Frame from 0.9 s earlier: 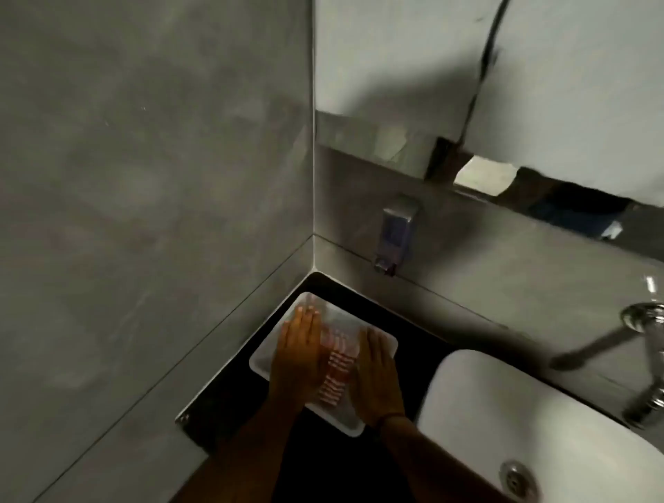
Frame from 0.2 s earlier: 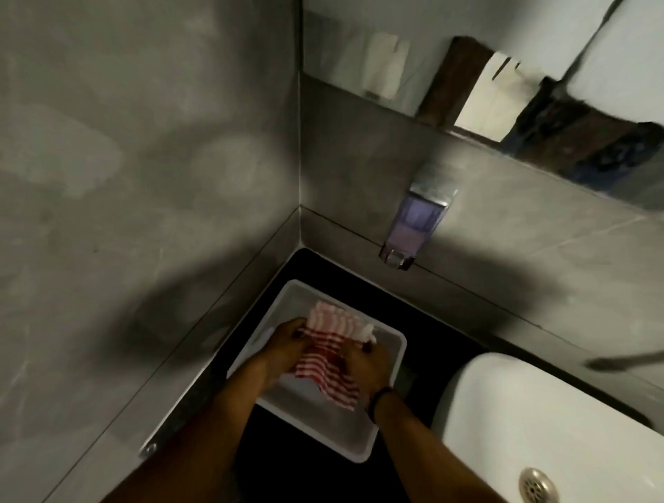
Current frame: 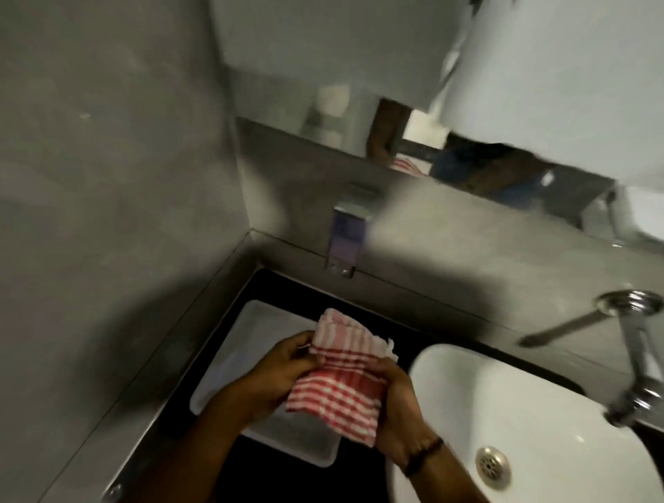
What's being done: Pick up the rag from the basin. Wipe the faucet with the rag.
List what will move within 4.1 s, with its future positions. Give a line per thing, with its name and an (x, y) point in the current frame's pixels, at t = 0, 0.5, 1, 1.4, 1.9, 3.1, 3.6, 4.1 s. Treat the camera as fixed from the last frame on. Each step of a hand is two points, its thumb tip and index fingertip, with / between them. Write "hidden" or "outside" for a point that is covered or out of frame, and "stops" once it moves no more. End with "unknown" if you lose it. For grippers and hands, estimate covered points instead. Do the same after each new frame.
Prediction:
red and white checked rag: (342, 375) outside outside outside (638, 357) (639, 356) (636, 329) (643, 377)
left hand: (323, 357)/(333, 341) (613, 382)/(613, 349) (475, 439)/(438, 369) (477, 439)/(437, 367) (476, 438)/(435, 376) (476, 436)/(434, 372) (476, 429)/(439, 364) (474, 432)/(435, 366)
right hand: (354, 365)/(336, 366) outside (651, 361)/outside outside/(648, 327) outside/(630, 323) outside/(619, 322) (633, 320)/(628, 303) (648, 391)/outside

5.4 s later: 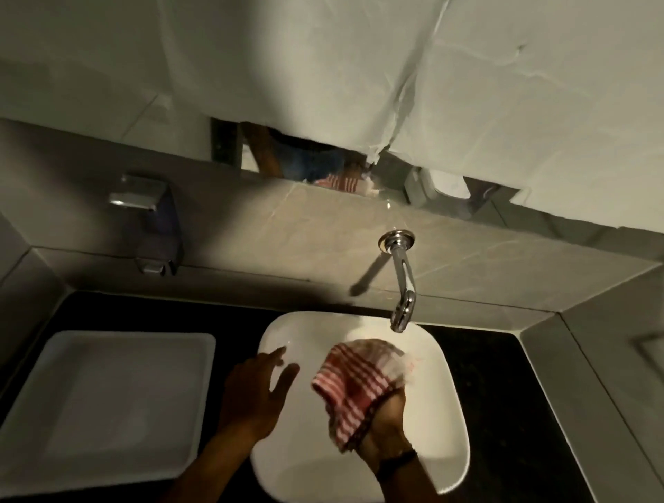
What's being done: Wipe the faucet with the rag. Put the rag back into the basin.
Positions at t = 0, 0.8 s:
red and white checked rag: (358, 386) (115, 418)
left hand: (294, 366)/(283, 348) (99, 407)/(95, 401)
right hand: (393, 359)/(344, 352) (134, 399)/(177, 364)

